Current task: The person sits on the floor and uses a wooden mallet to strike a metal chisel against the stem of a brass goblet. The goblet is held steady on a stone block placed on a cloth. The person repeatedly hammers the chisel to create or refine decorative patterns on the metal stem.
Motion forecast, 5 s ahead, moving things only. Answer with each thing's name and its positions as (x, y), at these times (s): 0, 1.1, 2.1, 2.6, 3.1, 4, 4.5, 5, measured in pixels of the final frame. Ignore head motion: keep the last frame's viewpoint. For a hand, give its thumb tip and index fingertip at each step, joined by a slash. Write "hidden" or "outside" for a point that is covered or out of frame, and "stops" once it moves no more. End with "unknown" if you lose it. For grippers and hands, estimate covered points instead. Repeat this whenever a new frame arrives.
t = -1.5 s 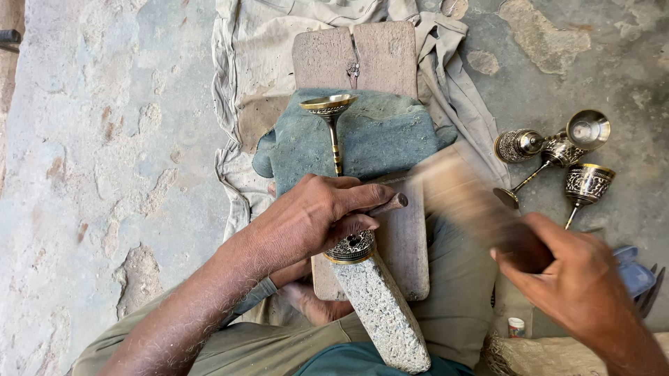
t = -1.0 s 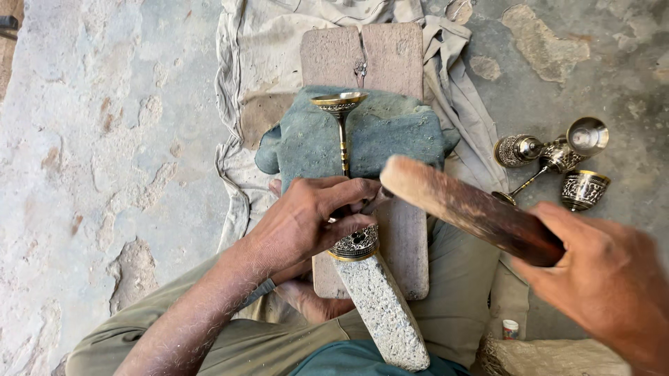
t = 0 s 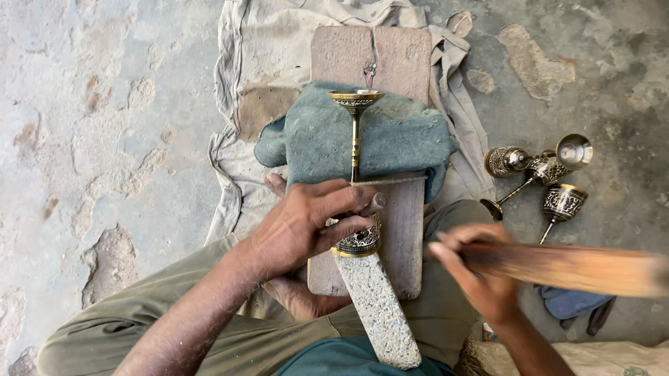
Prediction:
wooden mallet stick: (559, 266) (539, 207) (489, 193) (540, 308) (505, 272) (454, 241) (463, 236) (479, 241)
metal chisel: (370, 205) (393, 203) (394, 193) (299, 307) (320, 234) (370, 220) (377, 218) (385, 219)
left hand: (367, 231)/(373, 202) (392, 217)/(405, 193) (385, 216)/(400, 177) (332, 334)/(331, 324) (340, 256)/(332, 236) (366, 242)/(374, 207) (371, 241)/(380, 208) (371, 243)/(386, 210)
right hand: (443, 247)/(466, 237) (451, 244)/(472, 228) (483, 241)/(492, 214) (425, 275)/(443, 262) (409, 258)/(422, 245) (484, 290)/(506, 260) (496, 290)/(520, 260) (488, 293)/(519, 268)

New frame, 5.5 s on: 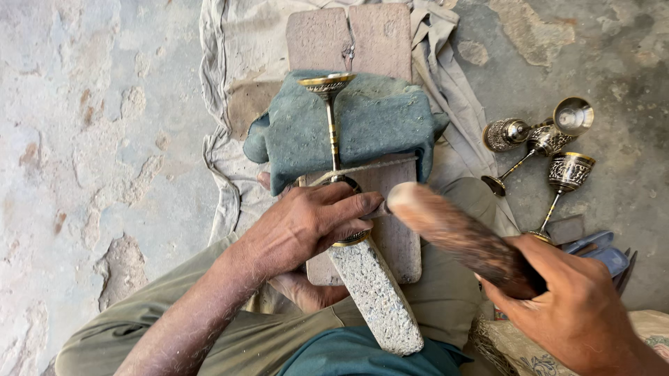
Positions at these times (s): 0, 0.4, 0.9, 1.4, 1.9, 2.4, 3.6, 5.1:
wooden mallet stick: (467, 240) (467, 247) (528, 242) (471, 255) (485, 246) (585, 218) (408, 210) (329, 215)
metal chisel: (378, 210) (379, 214) (383, 216) (378, 217) (376, 220) (355, 199) hidden hidden
left hand: (363, 232)/(379, 195) (368, 235)/(384, 205) (369, 239)/(386, 209) (369, 239)/(390, 208) (368, 235)/(385, 209) (354, 226)/(354, 192) (334, 221)/(308, 212) (336, 219)/(316, 215)
right hand: (490, 285)/(512, 256) (487, 290)/(505, 254) (489, 283)/(517, 249) (493, 286)/(516, 245) (481, 278)/(500, 257) (503, 229)/(528, 219) (542, 218)/(531, 168) (475, 204)/(469, 168)

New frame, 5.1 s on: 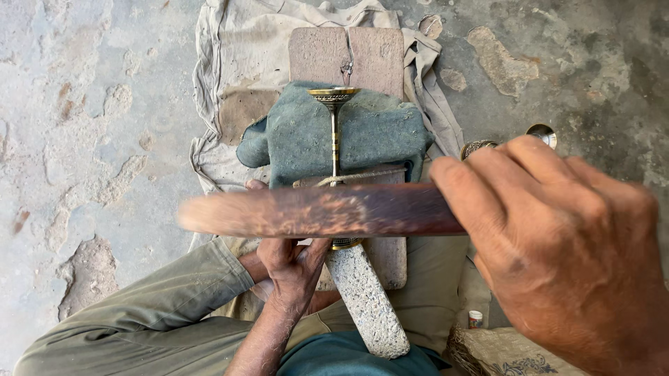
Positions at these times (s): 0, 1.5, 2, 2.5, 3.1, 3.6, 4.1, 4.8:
wooden mallet stick: (334, 211) (337, 192) (320, 197) (402, 141) (508, 196) (428, 216) (426, 226) (461, 225)
metal chisel: hidden hidden hidden hidden (351, 176) (371, 186) (366, 189) (370, 175)
left hand: (329, 222)/(309, 216) (323, 220)/(308, 212) (325, 221)/(304, 217) (307, 203)/(286, 196) (353, 199)/(357, 162) (357, 207)/(373, 177) (356, 208)/(373, 179) (366, 195)/(373, 164)
right hand: (467, 204)/(462, 173) (493, 211)/(480, 163) (491, 186)/(473, 159) (487, 173)/(487, 141) (445, 258)/(460, 232) (441, 255)/(456, 228) (445, 262)/(462, 237) (429, 267)/(444, 232)

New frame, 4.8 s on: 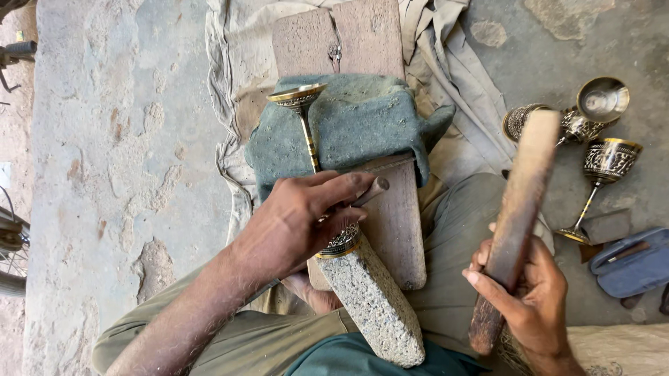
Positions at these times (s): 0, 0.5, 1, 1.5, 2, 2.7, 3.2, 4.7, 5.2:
wooden mallet stick: (514, 228) (476, 220) (455, 230) (490, 225) (510, 232) (467, 241) (473, 235) (544, 220) (467, 205)
metal chisel: (369, 192) (381, 203) (381, 205) (386, 207) (389, 212) (390, 216) (392, 212) (356, 202) (356, 204)
left hand: (366, 217)/(372, 179) (369, 227)/(387, 186) (377, 223)/(391, 191) (369, 228)/(390, 198) (374, 228)/(398, 202) (367, 231)/(394, 203) (378, 231)/(407, 203) (349, 228)/(356, 193) (350, 232)/(356, 195)
right hand: (472, 279)/(491, 236) (476, 263)/(488, 240) (476, 270)/(487, 244) (472, 269)/(484, 244) (466, 270)/(481, 249) (472, 275)/(485, 247) (461, 281)/(472, 257) (501, 261)/(512, 235) (513, 262)/(514, 216)

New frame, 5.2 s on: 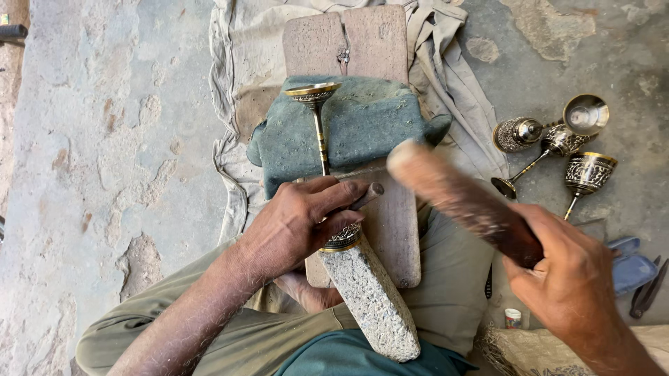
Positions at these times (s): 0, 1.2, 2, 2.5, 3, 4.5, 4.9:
wooden mallet stick: (467, 204) (487, 168) (580, 135) (488, 170) (552, 170) (447, 226) (448, 222)
metal chisel: (366, 196) (358, 194) (361, 198) (358, 196) (315, 212) hidden hidden
left hand: (359, 224)/(366, 188) (353, 221)/(358, 184) (354, 224)/(360, 188) (351, 221)/(356, 189) (338, 227)/(323, 202) (334, 223)/(321, 215) (340, 227)/(326, 210)
right hand: (509, 258)/(511, 214) (512, 239)/(520, 202) (523, 233)/(533, 204) (530, 235)/(537, 198) (499, 241)/(521, 211) (506, 245)/(500, 212) (505, 228)/(496, 202)

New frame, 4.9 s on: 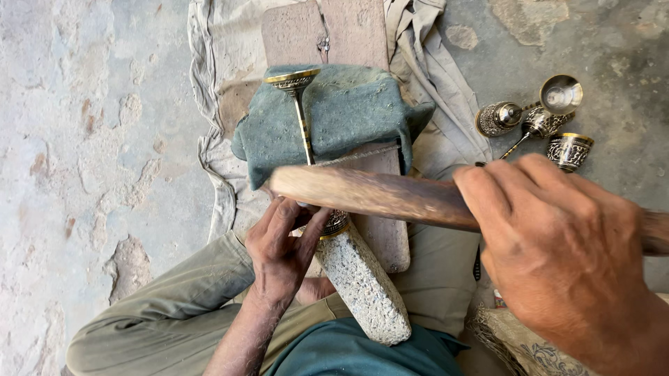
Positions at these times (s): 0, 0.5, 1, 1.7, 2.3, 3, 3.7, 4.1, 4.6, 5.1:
wooden mallet stick: (423, 202) (382, 189) (391, 162) (411, 172) (466, 172) (459, 165) (457, 164) (440, 180) (406, 217) (462, 172)
metal chisel: hidden (309, 214) (313, 198) (318, 197) (340, 183) (338, 190) (336, 196) (296, 212) (289, 224) (281, 235)
left hand: (323, 216)/(308, 200) (325, 216)/(314, 193) (328, 220)/(318, 188) (330, 213)/(324, 189) (335, 213)/(336, 174) (337, 217)/(336, 179) (330, 219)/(333, 188) (323, 218)/(300, 203) (322, 228)/(299, 218) (311, 222)/(291, 218)
right hand: (476, 203)/(466, 178) (493, 217)/(478, 170) (479, 202)/(472, 157) (496, 205)/(493, 161) (494, 209)/(502, 171) (507, 217)/(511, 176) (507, 218)/(503, 171) (501, 220)/(504, 176) (457, 205)/(447, 180) (490, 187)/(487, 174)

